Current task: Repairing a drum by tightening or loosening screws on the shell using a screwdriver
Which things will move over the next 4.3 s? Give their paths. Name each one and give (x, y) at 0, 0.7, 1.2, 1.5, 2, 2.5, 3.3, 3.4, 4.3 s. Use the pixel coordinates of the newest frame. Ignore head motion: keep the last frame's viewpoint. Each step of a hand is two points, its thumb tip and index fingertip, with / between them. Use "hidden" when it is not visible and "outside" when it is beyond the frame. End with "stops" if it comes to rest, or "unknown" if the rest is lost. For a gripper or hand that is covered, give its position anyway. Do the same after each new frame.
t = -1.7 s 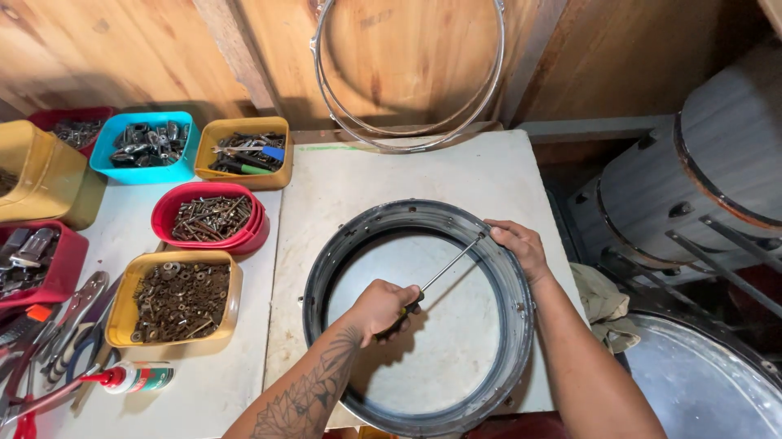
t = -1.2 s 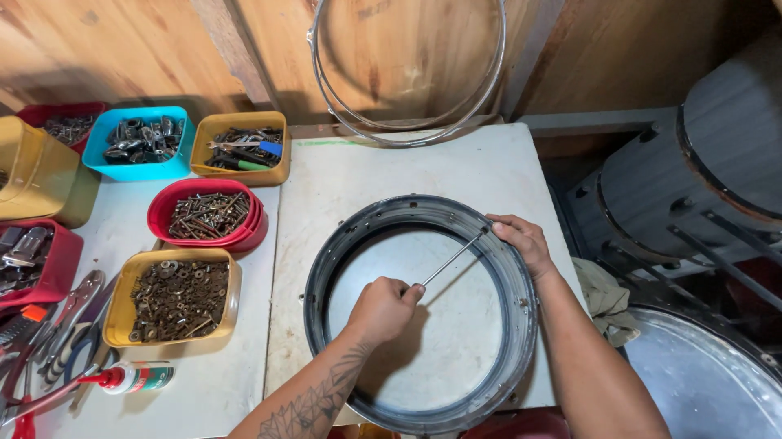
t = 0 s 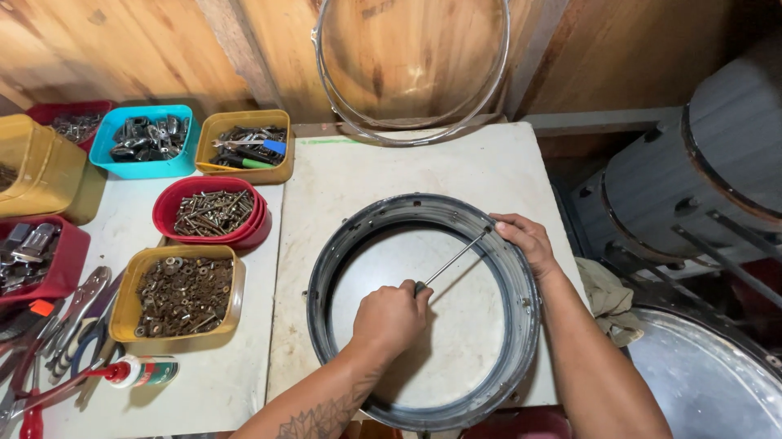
left hand: (429, 294)/(411, 300) (415, 282)/(420, 296) (421, 284)/(421, 302) (420, 287)/(412, 296) (421, 296)/(415, 311) (421, 284)/(420, 303) (417, 301)/(418, 312) (420, 295)/(422, 303) (425, 286)/(418, 301)

